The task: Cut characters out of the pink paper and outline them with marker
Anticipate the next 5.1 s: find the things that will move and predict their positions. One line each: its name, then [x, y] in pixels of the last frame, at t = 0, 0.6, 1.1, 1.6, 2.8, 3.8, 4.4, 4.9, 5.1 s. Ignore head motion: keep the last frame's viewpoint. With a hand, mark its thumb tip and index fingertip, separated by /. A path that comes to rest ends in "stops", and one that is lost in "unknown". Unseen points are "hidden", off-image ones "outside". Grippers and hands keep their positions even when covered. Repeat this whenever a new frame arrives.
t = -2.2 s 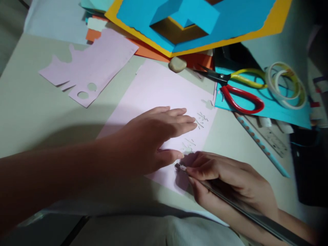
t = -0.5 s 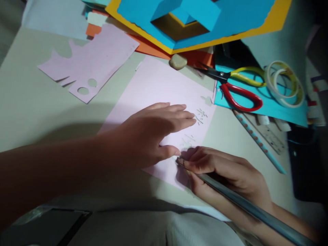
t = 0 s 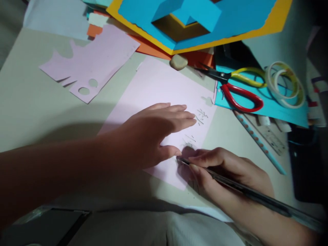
silver craft knife: [249, 193] [239, 197] [238, 200] [237, 199] [247, 198] [238, 198] [241, 197] stops
right hand: [192, 169]/[192, 172] [193, 169]/[190, 169] [188, 167]/[187, 167] [191, 169]/[189, 170] [192, 168]/[192, 168] [193, 168]/[190, 168] [188, 168]/[189, 167] [189, 165]/[188, 165] [191, 168]/[188, 162]

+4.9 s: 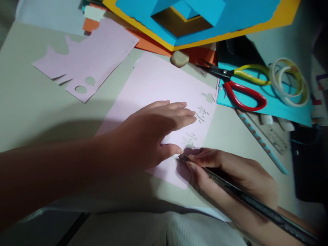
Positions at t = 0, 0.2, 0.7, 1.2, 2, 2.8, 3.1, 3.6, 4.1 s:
silver craft knife: [246, 200] [247, 199] [247, 193] [249, 186] [248, 185] [249, 186] [249, 186] [250, 185] [249, 188]
left hand: [176, 144]/[197, 120] [176, 143]/[197, 120] [174, 149]/[198, 121] [172, 156]/[197, 121] [173, 154]/[197, 122] [171, 156]/[196, 122] [174, 153]/[198, 124] stops
right hand: [190, 166]/[189, 166] [192, 169]/[189, 163] [196, 169]/[193, 167] [190, 169]/[187, 167] [190, 168]/[185, 165] [188, 169]/[184, 164] stops

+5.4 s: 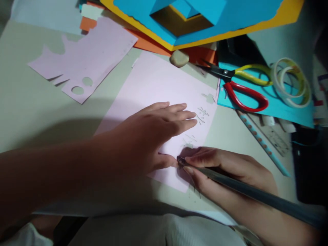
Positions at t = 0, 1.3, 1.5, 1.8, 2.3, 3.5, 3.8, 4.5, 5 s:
pink paper sheet with cut-out characters: [159, 120] [158, 121] [157, 121] [158, 121] [158, 117] [167, 126] hidden hidden hidden
silver craft knife: [251, 191] [264, 173] [266, 174] [271, 178] [240, 216] [254, 230] hidden hidden hidden
left hand: [173, 157]/[197, 124] [175, 150]/[196, 122] [177, 151]/[196, 123] [173, 146]/[197, 123] [175, 141]/[193, 117] [169, 166]/[176, 157] unknown
right hand: [188, 172]/[186, 169] [207, 157]/[216, 158] [207, 157]/[216, 157] [215, 159]/[225, 162] [204, 203]/[186, 196] [229, 198]/[211, 191] unknown

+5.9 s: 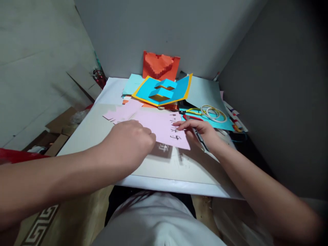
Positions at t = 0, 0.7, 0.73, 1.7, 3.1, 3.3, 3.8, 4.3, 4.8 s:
pink paper sheet with cut-out characters: [156, 128] [152, 139] [152, 139] [147, 152] [152, 147] [152, 146] [152, 145] [152, 145] [151, 148]
silver craft knife: [197, 135] [188, 140] [187, 138] [219, 125] [202, 139] [203, 143] [203, 144] [203, 144] [199, 151]
left hand: [141, 141]/[144, 146] [156, 166]/[155, 166] [157, 165]/[156, 165] [162, 161]/[168, 156] [169, 138]/[175, 138] [169, 139]/[176, 138] [169, 137]/[177, 134] [171, 139]/[177, 131] [172, 143]/[178, 131]
right hand: [182, 131]/[179, 131] [175, 140]/[168, 137] [175, 140]/[168, 137] [198, 113]/[182, 116] [179, 139]/[180, 137] [180, 141]/[180, 140] [180, 140]/[181, 141] [180, 141]/[180, 141] [178, 141]/[179, 144]

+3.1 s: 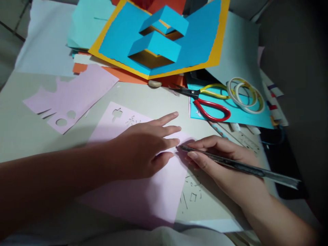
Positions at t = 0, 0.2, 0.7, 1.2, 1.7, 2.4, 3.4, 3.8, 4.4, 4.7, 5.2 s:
silver craft knife: [238, 166] [237, 172] [239, 177] [237, 177] [232, 195] [231, 193] [229, 193] [223, 193] [220, 189] [230, 183] [233, 179]
left hand: [168, 150]/[178, 146] [169, 150]/[180, 145] [169, 147]/[183, 139] [172, 150]/[182, 132] [173, 155]/[183, 130] [173, 156]/[183, 129] [174, 156]/[183, 128] [173, 157]/[184, 129] [172, 157]/[184, 128] [172, 157]/[184, 128] [172, 157]/[188, 133]
right hand: [187, 151]/[189, 148] [188, 153]/[188, 151] [188, 151]/[190, 156] [186, 153]/[187, 155] [184, 155]/[186, 162] [183, 156]/[187, 164] [185, 161]/[186, 164] [184, 163]/[187, 168] [185, 164]/[190, 170] [187, 161]/[185, 162] [186, 162]/[184, 161]

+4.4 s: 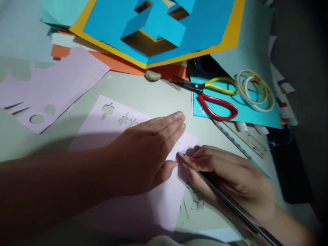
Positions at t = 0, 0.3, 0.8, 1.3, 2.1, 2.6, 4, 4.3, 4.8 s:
silver craft knife: [231, 204] [245, 199] [246, 192] [246, 191] [248, 189] [247, 196] [242, 202] [255, 195] [252, 196]
left hand: [172, 160]/[186, 127] [172, 160]/[186, 127] [171, 160]/[190, 133] stops
right hand: [187, 169]/[193, 179] [189, 166]/[188, 169] [188, 167]/[186, 167] [188, 166]/[186, 164] [190, 162]/[188, 159] [188, 159]/[188, 159] [191, 160]/[189, 167] [191, 159]/[192, 163] [189, 159]/[189, 162]

